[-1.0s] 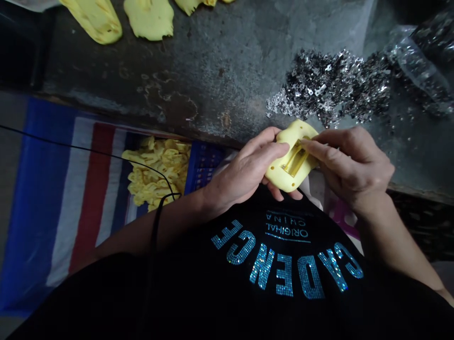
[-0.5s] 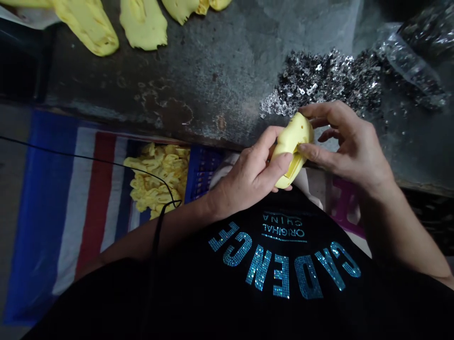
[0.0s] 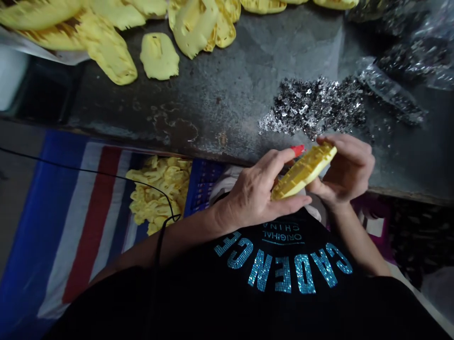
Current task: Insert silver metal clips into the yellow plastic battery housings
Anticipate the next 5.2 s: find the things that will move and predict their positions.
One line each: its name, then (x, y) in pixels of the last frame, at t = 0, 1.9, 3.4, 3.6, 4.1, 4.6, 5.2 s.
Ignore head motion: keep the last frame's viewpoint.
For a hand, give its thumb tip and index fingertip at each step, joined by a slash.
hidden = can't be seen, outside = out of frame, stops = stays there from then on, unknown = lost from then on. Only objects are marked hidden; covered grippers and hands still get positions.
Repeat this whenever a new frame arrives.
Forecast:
yellow plastic battery housing: (194, 25) (194, 25) (286, 173) (287, 171) (292, 173) stops
left hand: (311, 202)/(303, 154) (145, 181)/(122, 173) (268, 164)/(259, 160) (273, 161)/(259, 156) (279, 165)/(266, 159) stops
right hand: (284, 181)/(287, 150) (207, 44)/(208, 5) (350, 154)/(347, 153) (345, 148)/(342, 146) (358, 149)/(357, 150) (350, 153)/(349, 155) (355, 158)/(351, 158)

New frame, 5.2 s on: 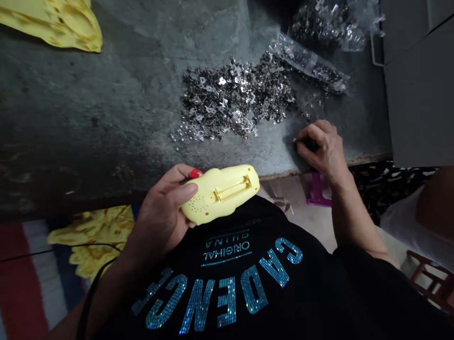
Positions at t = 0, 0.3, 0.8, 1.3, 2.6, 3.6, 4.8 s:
yellow plastic battery housing: (220, 194) (219, 193) (223, 190) (233, 186) (212, 202) (221, 199) (239, 208)
small silver metal clip: (294, 140) (294, 140) (296, 142) (286, 155) (234, 169) hidden hidden
left hand: (206, 188)/(196, 178) (205, 187)/(194, 179) (208, 184)/(196, 177) (215, 191)/(204, 187) (198, 210)/(190, 203) (217, 228)/(197, 214) (242, 254)/(232, 197)
right hand: (300, 143)/(297, 144) (304, 145)/(302, 139) (302, 142)/(302, 144) (288, 160)/(288, 158) (255, 175)/(233, 175) (239, 181)/(230, 163) (255, 193)/(263, 173)

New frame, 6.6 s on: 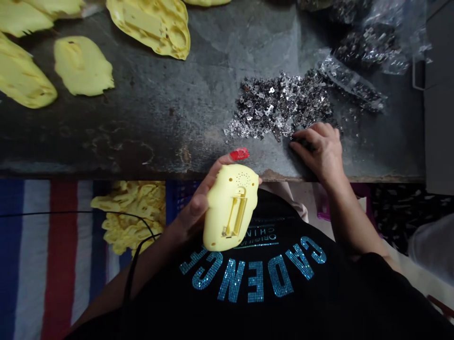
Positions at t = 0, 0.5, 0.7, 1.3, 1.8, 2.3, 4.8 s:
yellow plastic battery housing: (231, 206) (223, 192) (214, 193) (224, 192) (232, 193) (234, 195) hidden
left hand: (191, 203)/(240, 156) (175, 175)/(229, 157) (170, 175)/(222, 157) (181, 171)/(233, 153) (192, 177)/(238, 153) (198, 171)/(244, 155) unknown
right hand: (293, 140)/(294, 138) (272, 144)/(267, 140) (275, 148)/(271, 144) (283, 144)/(285, 144) (307, 150)/(302, 146) (293, 140)/(295, 142) (263, 187)/(259, 175)

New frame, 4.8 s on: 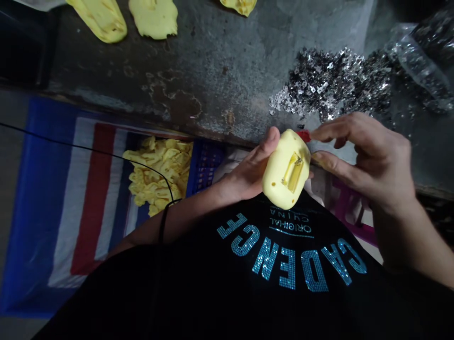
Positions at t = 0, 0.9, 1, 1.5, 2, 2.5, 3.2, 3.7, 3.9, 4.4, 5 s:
yellow plastic battery housing: hidden (289, 164) (289, 163) (284, 163) (293, 158) (301, 150) (304, 148) (309, 150) (309, 151) (340, 169) (335, 169)
small silver metal clip: hidden (303, 157) (302, 156) (298, 155) (309, 151) (312, 148) (317, 146) hidden hidden hidden hidden
right hand: (311, 158)/(311, 145) (315, 168)/(300, 161) (316, 167)/(302, 161) (312, 167)/(301, 161) (311, 147)/(303, 128) (313, 157)/(313, 126) (318, 158)/(326, 148) (311, 157)/(320, 123) (304, 161)/(317, 126) (342, 186)/(378, 146) (340, 185)/(377, 144)

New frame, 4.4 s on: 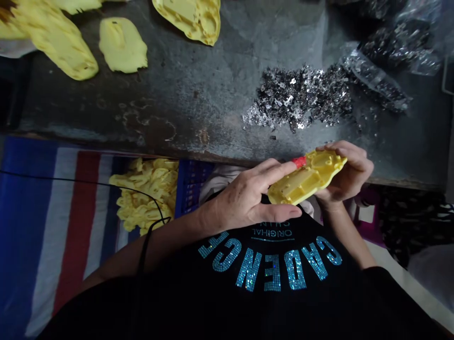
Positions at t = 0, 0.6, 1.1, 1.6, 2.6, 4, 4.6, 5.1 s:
yellow plastic battery housing: (307, 177) (301, 177) (268, 171) (207, 168) (220, 189) (253, 175) (255, 177) (256, 178)
small silver metal clip: hidden hidden hidden hidden hidden (275, 166) (267, 173) (268, 171)
left hand: (301, 221)/(306, 168) (292, 225)/(302, 170) (278, 210)/(275, 148) (214, 193)/(219, 148) (212, 233)/(233, 167) (262, 216)/(248, 151) (266, 212)/(253, 156) (267, 208)/(257, 158)
right hand: (312, 193)/(337, 152) (309, 192)/(334, 151) (274, 174)/(287, 149) (283, 139)/(278, 134) (285, 156)/(277, 151) (275, 168)/(280, 170) (266, 172)/(277, 174) (267, 171)/(276, 174)

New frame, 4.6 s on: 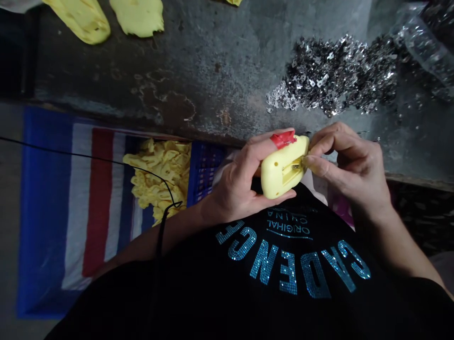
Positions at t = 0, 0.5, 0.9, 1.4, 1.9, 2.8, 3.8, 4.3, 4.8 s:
yellow plastic battery housing: (284, 166) (284, 167) (285, 167) (280, 158) (280, 159) (297, 167) (322, 183) (204, 155) hidden
yellow plastic battery housing: (233, 2) (233, 2) (233, 2) (233, 2) (233, 2) (233, 2) (233, 2) (233, 2) outside
small silver metal clip: (299, 162) (298, 160) (296, 162) (296, 153) (294, 155) hidden hidden hidden hidden
left hand: (292, 204)/(285, 142) (294, 200)/(288, 144) (294, 202)/(290, 146) (295, 195)/(277, 134) (292, 189)/(281, 133) (299, 184)/(312, 146) (311, 232)/(332, 172) (184, 167)/(181, 157) unknown
right hand: (300, 161)/(310, 164) (296, 160)/(307, 164) (294, 159)/(304, 163) (306, 160)/(300, 157) (307, 161)/(296, 156) (303, 163)/(309, 136) (332, 175)/(350, 145) (261, 100)/(253, 53) outside

